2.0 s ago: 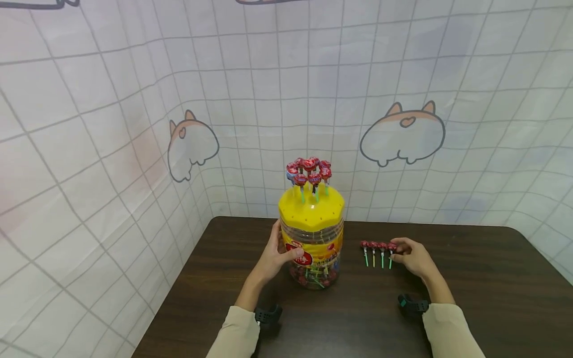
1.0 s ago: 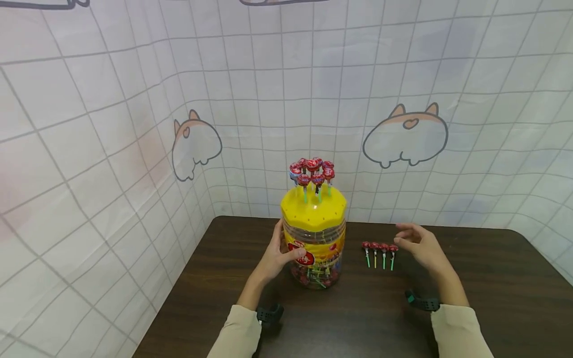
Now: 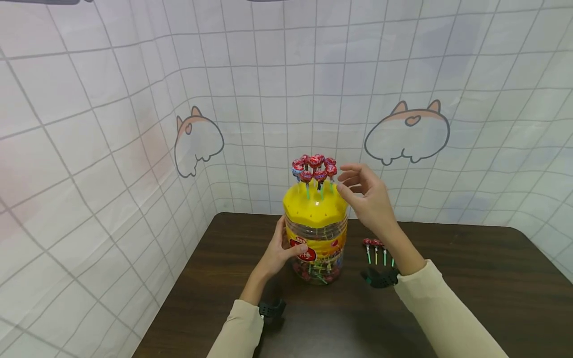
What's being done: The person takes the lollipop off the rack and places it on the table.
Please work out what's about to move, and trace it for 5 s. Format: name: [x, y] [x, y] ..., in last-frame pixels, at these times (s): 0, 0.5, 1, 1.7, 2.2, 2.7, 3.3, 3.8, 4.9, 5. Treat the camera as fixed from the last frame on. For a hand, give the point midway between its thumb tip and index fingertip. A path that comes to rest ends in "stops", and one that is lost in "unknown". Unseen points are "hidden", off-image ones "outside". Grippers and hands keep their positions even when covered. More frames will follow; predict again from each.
red lollipop with green stick: [331, 172] [333, 168] [351, 161] [386, 189] [396, 215] [401, 232] [405, 243] [404, 248] stops
right hand: [336, 177] [331, 166] [346, 161] [377, 187] [387, 210] [393, 227] [398, 237] [396, 243] stops

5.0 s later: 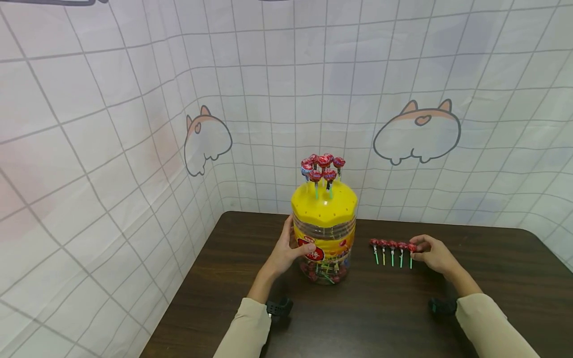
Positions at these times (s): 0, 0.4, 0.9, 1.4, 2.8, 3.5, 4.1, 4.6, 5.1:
dark pink lollipop with green stick: [329, 179] [329, 179] [329, 179] [329, 179] [336, 171] [369, 205] [387, 225] [394, 231] [389, 242]
right hand: [404, 246] [404, 247] [406, 246] [391, 205] [333, 170] [364, 203] [380, 219] [387, 225] [382, 238]

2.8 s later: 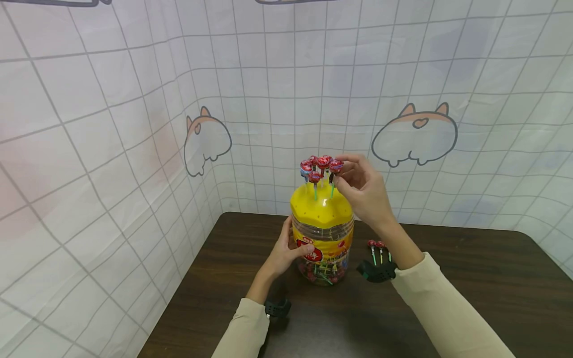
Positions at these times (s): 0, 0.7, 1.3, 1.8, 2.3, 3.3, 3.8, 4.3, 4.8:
dark pink lollipop with green stick: [335, 172] [367, 207] [385, 226] [392, 231] [387, 243] [377, 263] [377, 266] stops
right hand: [332, 171] [362, 204] [378, 220] [385, 226] [380, 239] [371, 257] [371, 260] stops

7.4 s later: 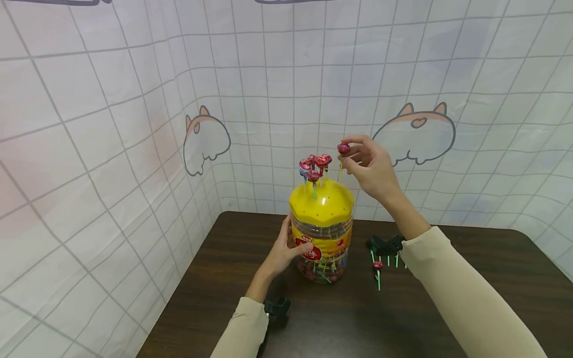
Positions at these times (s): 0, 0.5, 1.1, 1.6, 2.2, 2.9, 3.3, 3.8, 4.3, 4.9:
dark pink lollipop with yellow stick: [343, 153] [354, 165] [370, 198] [380, 221] [390, 240] [390, 262] [387, 266] stops
right hand: [338, 152] [348, 163] [363, 195] [372, 218] [383, 236] [383, 258] [380, 261] [380, 264] [380, 265] [384, 252]

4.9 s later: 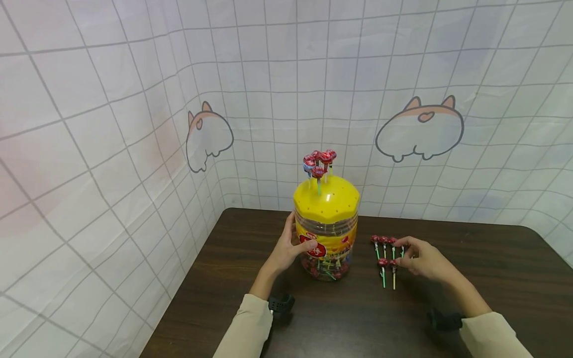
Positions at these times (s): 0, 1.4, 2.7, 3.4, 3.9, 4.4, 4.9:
red lollipop with yellow stick: [332, 156] [332, 156] [372, 177] [396, 221] [411, 231] [417, 240] [410, 255]
right hand: [389, 249] [329, 159] [367, 173] [389, 217] [403, 226] [410, 234] [404, 248]

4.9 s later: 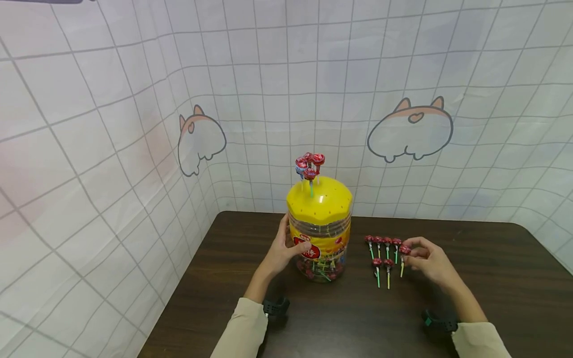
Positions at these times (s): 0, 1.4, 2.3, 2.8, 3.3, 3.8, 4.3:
red lollipop with yellow stick: [404, 255] [397, 269] stops
right hand: [398, 247] [394, 262] [393, 263] [395, 245] [365, 219] [326, 179] [318, 163]

